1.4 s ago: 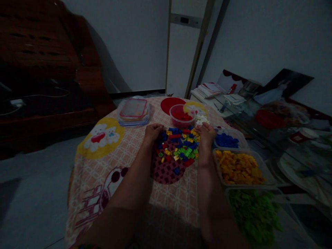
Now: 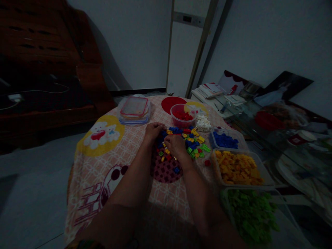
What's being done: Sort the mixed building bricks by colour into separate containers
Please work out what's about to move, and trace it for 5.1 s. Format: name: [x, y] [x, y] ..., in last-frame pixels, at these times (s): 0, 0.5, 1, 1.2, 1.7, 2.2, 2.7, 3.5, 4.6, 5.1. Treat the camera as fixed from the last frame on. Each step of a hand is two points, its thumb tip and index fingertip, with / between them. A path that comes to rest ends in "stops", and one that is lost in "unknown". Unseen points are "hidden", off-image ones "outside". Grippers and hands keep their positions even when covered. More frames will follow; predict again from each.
right hand: [165, 142]/[164, 143] [163, 142]/[163, 144] [187, 130]/[188, 130] [198, 124]/[201, 124] [187, 130]/[185, 131] [167, 147]/[167, 148] [164, 146]/[165, 148] [204, 124]/[208, 119] [199, 134]/[194, 133] [188, 136]/[184, 133]

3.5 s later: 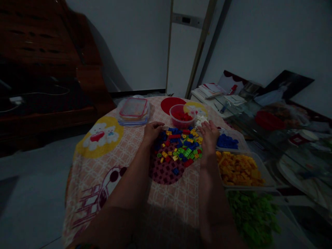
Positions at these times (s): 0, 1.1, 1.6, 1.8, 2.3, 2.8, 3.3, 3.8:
right hand: [203, 124]/[208, 119] [198, 135]/[194, 133] [187, 136]/[183, 134] [190, 137]/[186, 134] [190, 135]/[186, 133] [197, 136]/[194, 134] [198, 136]/[194, 134] [201, 137]/[197, 135]

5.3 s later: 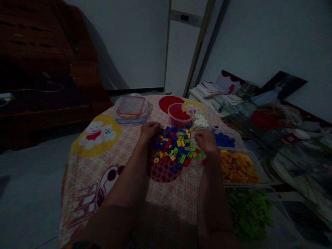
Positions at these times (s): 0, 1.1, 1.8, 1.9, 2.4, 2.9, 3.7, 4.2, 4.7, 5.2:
right hand: [196, 137]/[193, 140] [192, 130]/[189, 130] [193, 129]/[191, 128] [202, 127]/[199, 125] [211, 130]/[210, 124] [187, 136]/[184, 138] [187, 135]/[185, 136] [214, 130]/[218, 124] [188, 138]/[184, 137] [187, 138]/[182, 136]

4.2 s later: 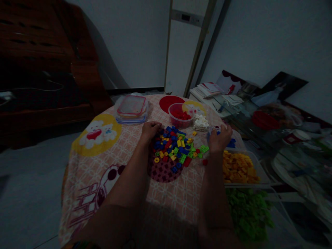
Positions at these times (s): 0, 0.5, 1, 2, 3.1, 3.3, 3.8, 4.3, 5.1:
small blue brick: hidden hidden hidden hidden [183, 134] [186, 130] [204, 125] [217, 127] hidden
right hand: [215, 130]/[218, 124] [188, 138]/[184, 137] [187, 138]/[183, 135] [210, 130]/[208, 124] [184, 137]/[182, 140] [186, 136]/[184, 134] [204, 131]/[201, 130] [204, 132]/[201, 131] [189, 148]/[187, 146]

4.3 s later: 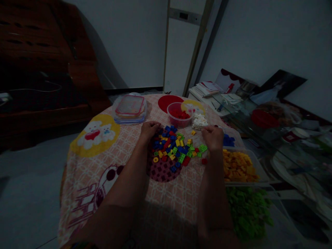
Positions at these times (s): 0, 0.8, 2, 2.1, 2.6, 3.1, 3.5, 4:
blue building brick: hidden hidden hidden hidden [176, 137] [180, 134] [182, 132] [177, 132]
left hand: [159, 125]/[161, 125] [160, 125]/[161, 126] [160, 124]/[161, 125] [160, 125]/[161, 125] [160, 124]/[161, 125] [160, 125]/[161, 125] [161, 124]/[161, 124] [177, 133]/[177, 132]
right hand: [203, 131]/[200, 130] [188, 147]/[186, 146] [213, 130]/[214, 123] [206, 129]/[204, 125] [171, 140]/[172, 137] [180, 131]/[181, 133] [183, 131]/[183, 132] [178, 133]/[180, 130]

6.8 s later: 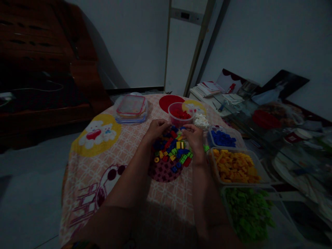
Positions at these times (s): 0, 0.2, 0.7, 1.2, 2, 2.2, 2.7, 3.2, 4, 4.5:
blue building brick: [183, 129] [193, 128] [224, 134] hidden hidden hidden hidden hidden hidden hidden
small blue brick: hidden hidden hidden hidden hidden hidden [181, 137] [214, 126] hidden hidden
left hand: [173, 123]/[170, 128] [170, 123]/[168, 126] [161, 122]/[162, 124] stops
right hand: [182, 129]/[183, 127] [194, 126]/[196, 126] [219, 130]/[223, 126] [176, 148]/[174, 141] [183, 139]/[179, 140] [180, 142]/[176, 138] [181, 138]/[177, 136] [213, 129]/[213, 125] [181, 136]/[175, 135] [178, 141]/[173, 139]

